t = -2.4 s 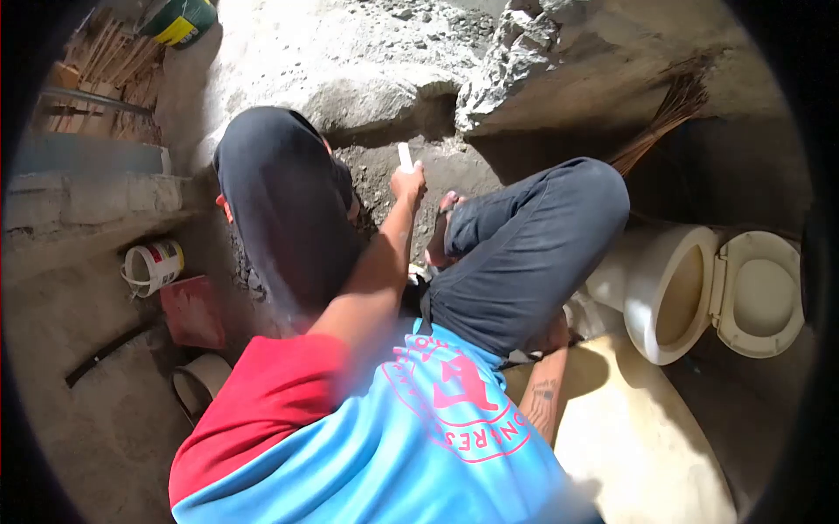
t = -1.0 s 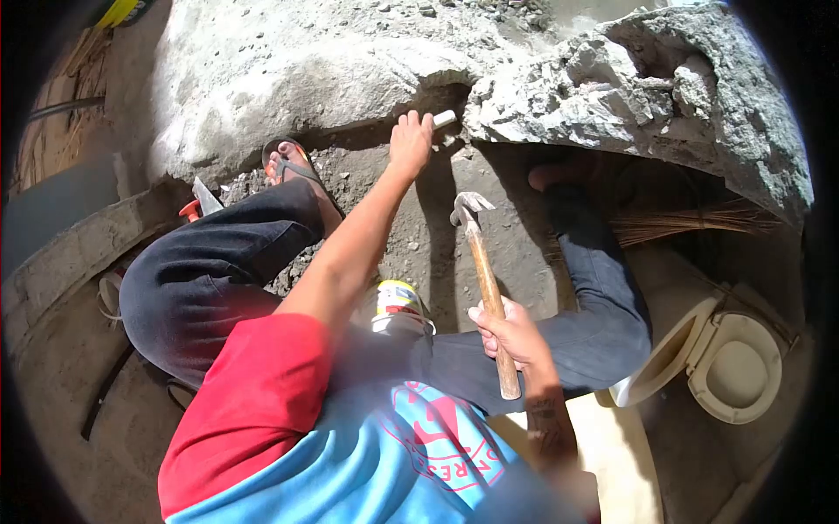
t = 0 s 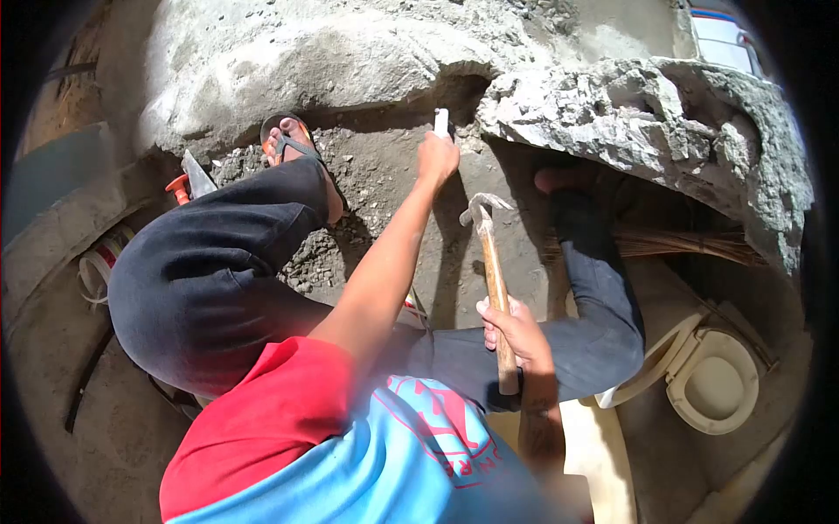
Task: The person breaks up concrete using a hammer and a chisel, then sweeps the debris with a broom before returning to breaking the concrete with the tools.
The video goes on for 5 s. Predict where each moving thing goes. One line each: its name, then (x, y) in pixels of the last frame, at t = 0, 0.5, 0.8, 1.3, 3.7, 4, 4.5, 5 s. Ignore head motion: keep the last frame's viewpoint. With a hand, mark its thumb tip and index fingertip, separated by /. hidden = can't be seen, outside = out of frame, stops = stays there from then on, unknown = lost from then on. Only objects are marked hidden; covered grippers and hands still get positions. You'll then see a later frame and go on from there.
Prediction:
claw hammer with wooden handle: (496, 286) (490, 283) (490, 282) (462, 142) (465, 140) (444, 129) (452, 170) (458, 133)
left hand: (447, 133)/(435, 137) (447, 121)/(431, 126) (451, 129)/(434, 130) (456, 134)/(448, 142) (467, 148)/(459, 157) (465, 152)/(461, 161) (450, 130)/(446, 138) (454, 133)/(443, 140)
right hand: (480, 304)/(486, 306) (476, 298)/(481, 303) (474, 302)/(480, 306) (461, 179)/(479, 198) (462, 155)/(478, 152) (456, 153)/(472, 151) (448, 199)/(470, 220) (460, 156)/(471, 181)

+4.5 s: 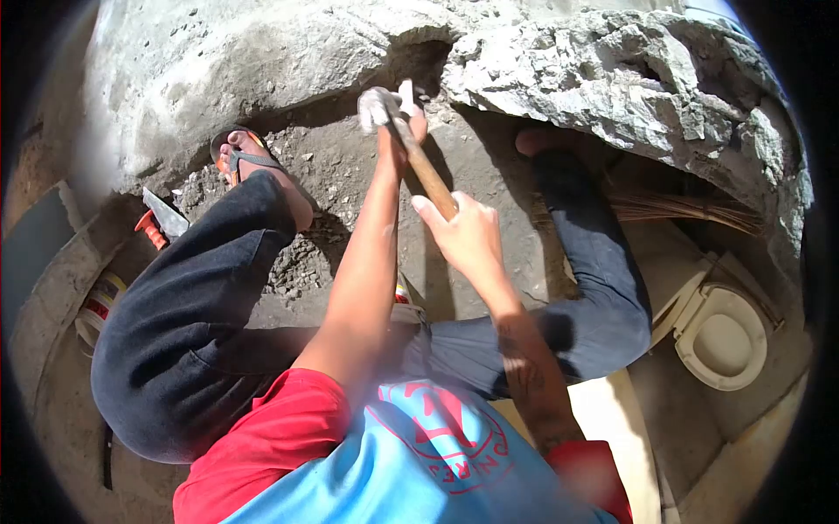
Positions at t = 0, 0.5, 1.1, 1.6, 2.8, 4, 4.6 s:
claw hammer with wooden handle: (418, 160) (419, 115) (425, 114) (427, 109) (440, 237) (407, 512) (229, 480)
chisel with pale handle: (408, 98) (407, 91) (412, 88) (411, 89) hidden outside hidden
left hand: (414, 105)/(411, 115) (419, 108)/(408, 117) (417, 108)/(419, 124) (411, 104)/(415, 124) (76, 135)/(271, 20) outside unknown
right hand: (417, 196)/(447, 211) (424, 144)/(442, 166) (434, 136)/(451, 151) (436, 131)/(451, 152) (433, 216)/(429, 214) (391, 512)/(385, 446) (684, 207)/(710, 236)

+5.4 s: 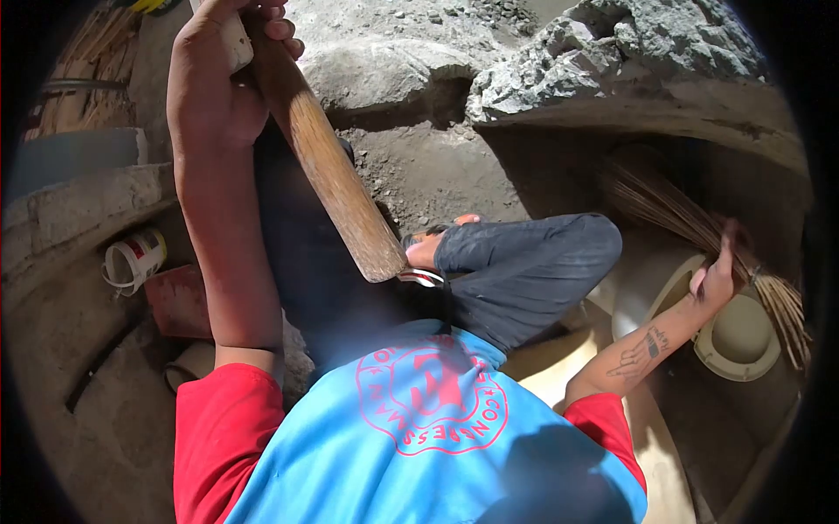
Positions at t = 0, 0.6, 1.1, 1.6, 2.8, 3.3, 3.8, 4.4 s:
claw hammer with wooden handle: (312, 141) (313, 148) (312, 149) (322, 155) (319, 156) (328, 160) (307, 173) (311, 173)
chisel with pale handle: (231, 35) (213, 56) (210, 66) (225, 68) (213, 73) (224, 62) (200, 42) (204, 27)
stick broom: (714, 242) (564, 194) (594, 233) (598, 195) (571, 209) (599, 220) (557, 214) (510, 238)
left hand: outside outside/(225, 6) outside/(226, 8) outside/(233, 7) (216, 3)/(222, 13) outside/(237, 8) (224, 10)/(241, 18) (235, 3)/(244, 13)
right hand: (728, 227)/(727, 219) (527, 166)/(530, 154) (560, 205)/(561, 195) (551, 166)/(551, 158) (531, 177)/(531, 169) (555, 192)/(558, 188) (527, 183)/(530, 175) (473, 193)/(478, 175)

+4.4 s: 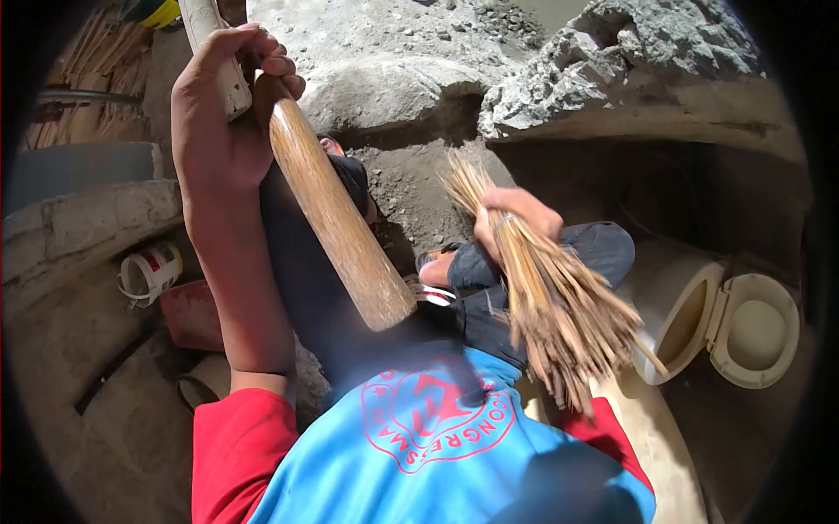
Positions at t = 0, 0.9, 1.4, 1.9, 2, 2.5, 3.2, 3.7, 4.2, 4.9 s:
claw hammer with wooden handle: (323, 194) (304, 183) (282, 176) (275, 178) (271, 182) (270, 176) (247, 170) (243, 172) (247, 176) (264, 178)
chisel with pale handle: (214, 50) (204, 45) (211, 44) (217, 41) (217, 39) (220, 35) (211, 45) (189, 56) (191, 54) (198, 56)
stick broom: (522, 255) (521, 233) (445, 254) (440, 198) (437, 195) (446, 206) (440, 245) (507, 285) (477, 270) (477, 290)
left hand: (242, 26)/(252, 37) (233, 30)/(247, 40) (237, 30)/(248, 45) (243, 33)/(252, 52) (245, 34)/(254, 53) (248, 32)/(253, 51) (233, 36)/(236, 52) (210, 39)/(217, 55) (214, 40)/(220, 60) (221, 35)/(228, 52)
right hand: (484, 211)/(489, 193) (493, 193)/(513, 173) (451, 224)/(448, 220) (448, 177)/(443, 175) (452, 182)/(448, 177) (460, 191)/(456, 188) (459, 220)/(457, 215) (516, 248)/(518, 240) (498, 249)/(497, 244) (476, 264)/(484, 252)

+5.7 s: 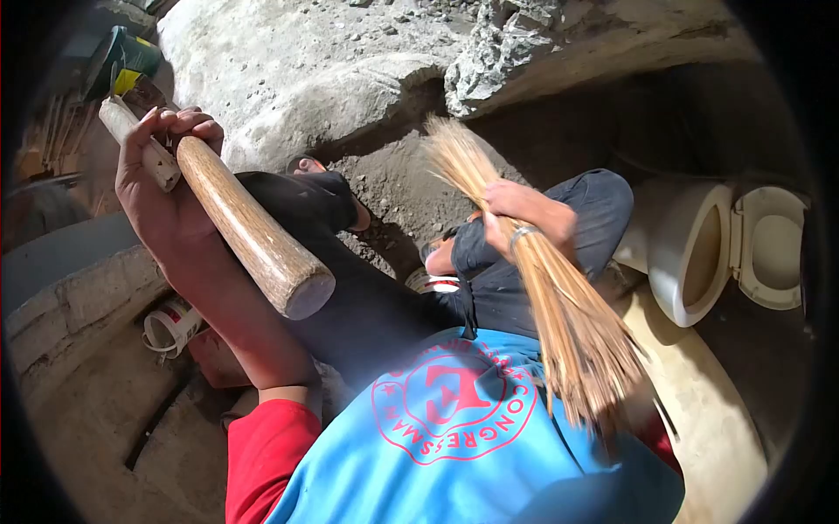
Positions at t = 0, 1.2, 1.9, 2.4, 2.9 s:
claw hammer with wooden handle: (236, 212) (242, 202) (259, 130) (240, 171) (217, 198)
chisel with pale handle: (135, 138) (137, 137) (156, 102) (142, 163) (138, 157)
stick broom: (527, 242) (564, 250) (591, 191) (793, 220) (657, 107)
left hand: (149, 116)/(158, 122) (155, 116)/(169, 120) (191, 102)/(197, 100) (153, 147)/(152, 136) (184, 142)/(185, 143)
right hand: (494, 214)/(497, 200) (536, 216)/(543, 203) (551, 175)/(562, 146) (779, 203)/(779, 203) (638, 94)/(651, 95)

